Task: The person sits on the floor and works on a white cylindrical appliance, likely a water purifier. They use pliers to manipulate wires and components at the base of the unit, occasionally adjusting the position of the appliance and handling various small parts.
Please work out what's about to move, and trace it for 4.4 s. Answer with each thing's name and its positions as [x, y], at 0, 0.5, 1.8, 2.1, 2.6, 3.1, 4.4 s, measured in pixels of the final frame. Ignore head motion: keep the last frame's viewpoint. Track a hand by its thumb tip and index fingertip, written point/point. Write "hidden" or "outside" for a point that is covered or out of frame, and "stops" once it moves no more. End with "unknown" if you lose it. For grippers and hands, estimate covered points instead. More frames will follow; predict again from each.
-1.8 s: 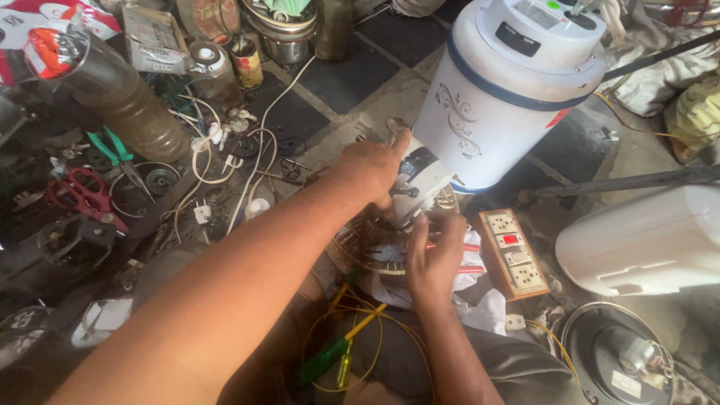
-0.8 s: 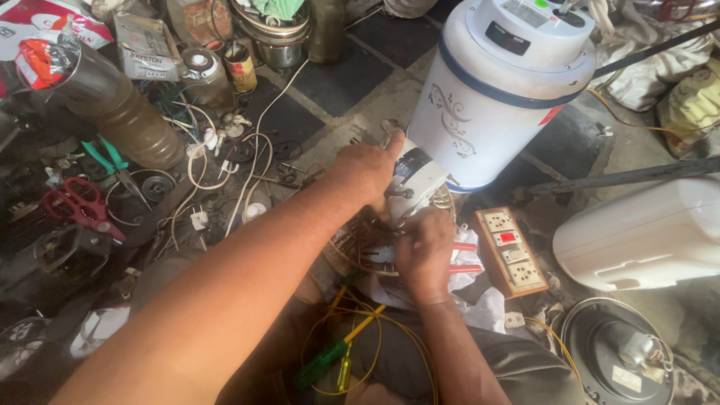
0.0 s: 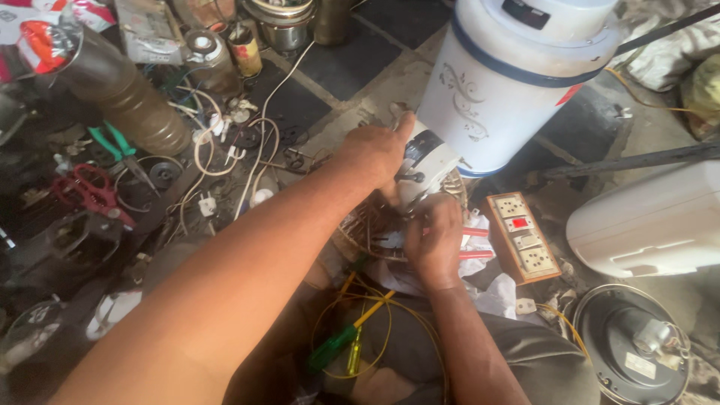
right hand: [420, 212]/[421, 208] [422, 201]/[423, 212] [423, 200]/[420, 209] [429, 205]/[425, 196] [415, 211]/[430, 204] [416, 214]/[433, 206] [425, 208]/[436, 206]

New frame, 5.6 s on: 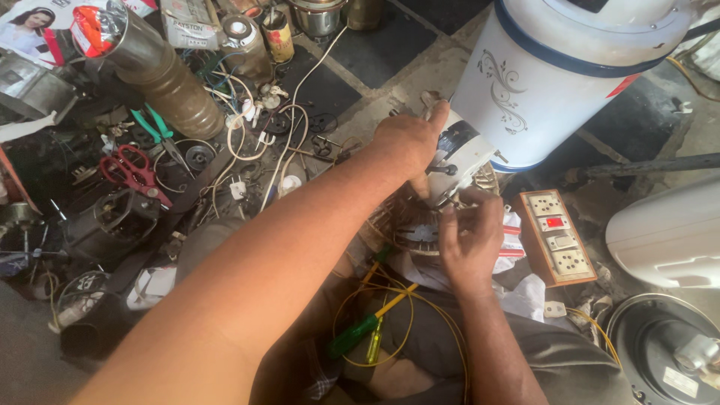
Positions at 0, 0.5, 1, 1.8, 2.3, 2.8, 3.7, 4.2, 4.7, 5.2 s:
white electric motor with black band: [459, 155] [460, 157] [460, 155] [458, 156] [443, 157] [443, 158] stops
long thin metal bolt: hidden hidden hidden hidden hidden hidden hidden [390, 146] [389, 146] [338, 117]
left hand: [419, 201]/[435, 100] [418, 201]/[436, 102] [421, 200]/[437, 101] [421, 203]/[435, 106] [392, 146]/[391, 155] [396, 135]/[388, 160] [393, 133]/[390, 150] [384, 124]/[384, 136] [383, 124]/[385, 137] [305, 90]/[316, 95]
right hand: [450, 208]/[464, 196] [454, 208]/[459, 203] [454, 202]/[455, 210] [443, 202]/[447, 201] [441, 203]/[449, 200] [440, 204]/[448, 199] [441, 202]/[443, 202] [439, 202]/[442, 206] [485, 210]/[468, 200] [490, 215]/[470, 195]

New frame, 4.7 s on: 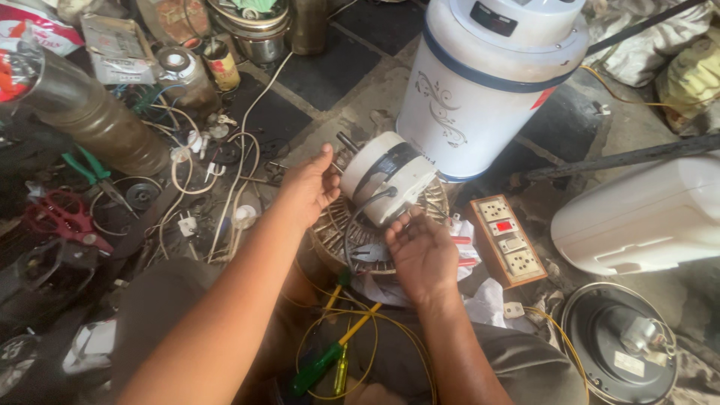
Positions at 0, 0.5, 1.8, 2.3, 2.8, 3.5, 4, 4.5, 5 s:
long thin metal bolt: [336, 168] [284, 143] [292, 161] [290, 279] [311, 314] [318, 264] [310, 260] [304, 257] [297, 257]
left hand: [328, 147]/[332, 159] [248, 119]/[259, 123] [285, 150]/[288, 145] [290, 242]/[302, 245] [309, 278]/[322, 275] [299, 249]/[295, 241] [281, 247]/[283, 245] stops
right hand: [431, 220]/[415, 213] [436, 225]/[416, 208] [418, 275]/[415, 266] [301, 276]/[307, 253] [319, 303]/[324, 294] [361, 280]/[356, 285] [404, 269]/[399, 255] [351, 282]/[350, 267] [345, 287]/[347, 278]

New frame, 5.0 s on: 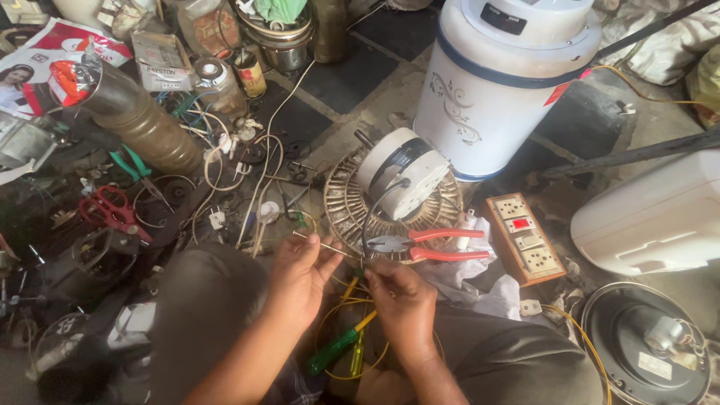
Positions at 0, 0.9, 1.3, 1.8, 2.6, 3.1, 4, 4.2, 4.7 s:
white electric motor with black band: [403, 173] [403, 173] [403, 173] [403, 173] [414, 176] [401, 189] stops
long thin metal bolt: [326, 246] [341, 243] [304, 171] hidden hidden hidden hidden hidden hidden
left hand: [314, 238]/[311, 237] [330, 234]/[326, 233] [289, 168]/[295, 170] [317, 145]/[320, 145] [438, 155]/[423, 139] [411, 153]/[406, 146] [407, 155]/[405, 146] stops
right hand: [370, 275]/[372, 266] [384, 257]/[385, 242] [472, 173]/[476, 173] [460, 169]/[449, 187] [455, 176]/[452, 182] [436, 185]/[442, 181] [438, 185]/[433, 173] stops

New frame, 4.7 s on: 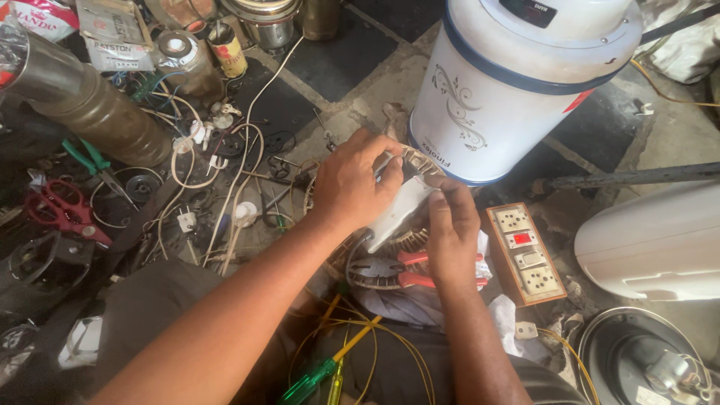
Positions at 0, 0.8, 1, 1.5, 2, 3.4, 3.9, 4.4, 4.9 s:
white electric motor with black band: [387, 199] [391, 198] [391, 199] [390, 199] [390, 197] [397, 194] [398, 195] [398, 194] [407, 199]
left hand: [397, 163]/[396, 151] [397, 158]/[383, 142] [396, 159]/[383, 144] [396, 160]/[384, 143] [395, 157]/[383, 141] [429, 203]/[418, 159] [430, 201]/[420, 159] [435, 195]/[417, 158] [435, 219]/[415, 158]
right hand: [434, 195]/[429, 182] [442, 187]/[436, 205] [455, 191]/[444, 200] [450, 190]/[440, 190] [438, 196]/[440, 194] [449, 190]/[436, 197] [443, 193]/[437, 198] [442, 191]/[436, 196] [457, 186]/[446, 203]

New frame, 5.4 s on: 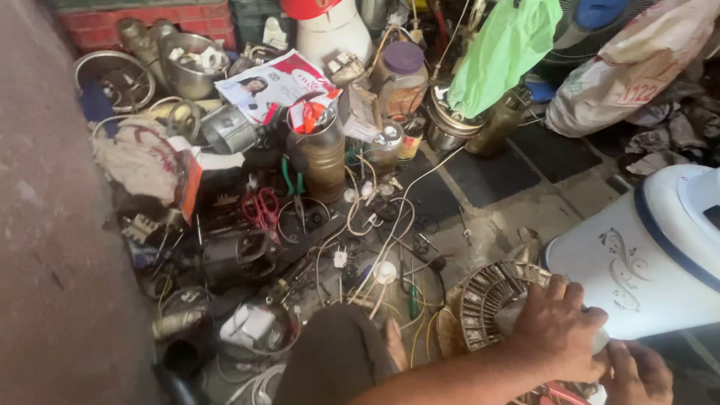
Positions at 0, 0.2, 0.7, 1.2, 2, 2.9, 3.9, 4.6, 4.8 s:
white electric motor with black band: [547, 326] [540, 304] [515, 307] [496, 293] [508, 294] stops
left hand: [597, 367]/[591, 314] [588, 339]/[579, 295] [555, 327]/[547, 282] [535, 307]/[527, 272] [540, 313]/[536, 278] stops
right hand: [604, 354]/[610, 340] [612, 344]/[593, 336] [563, 322]/[560, 326] [543, 299]/[523, 312] [557, 311]/[547, 312] [564, 310]/[553, 311] [563, 305]/[545, 315] [564, 303]/[545, 317] [567, 307]/[551, 316]

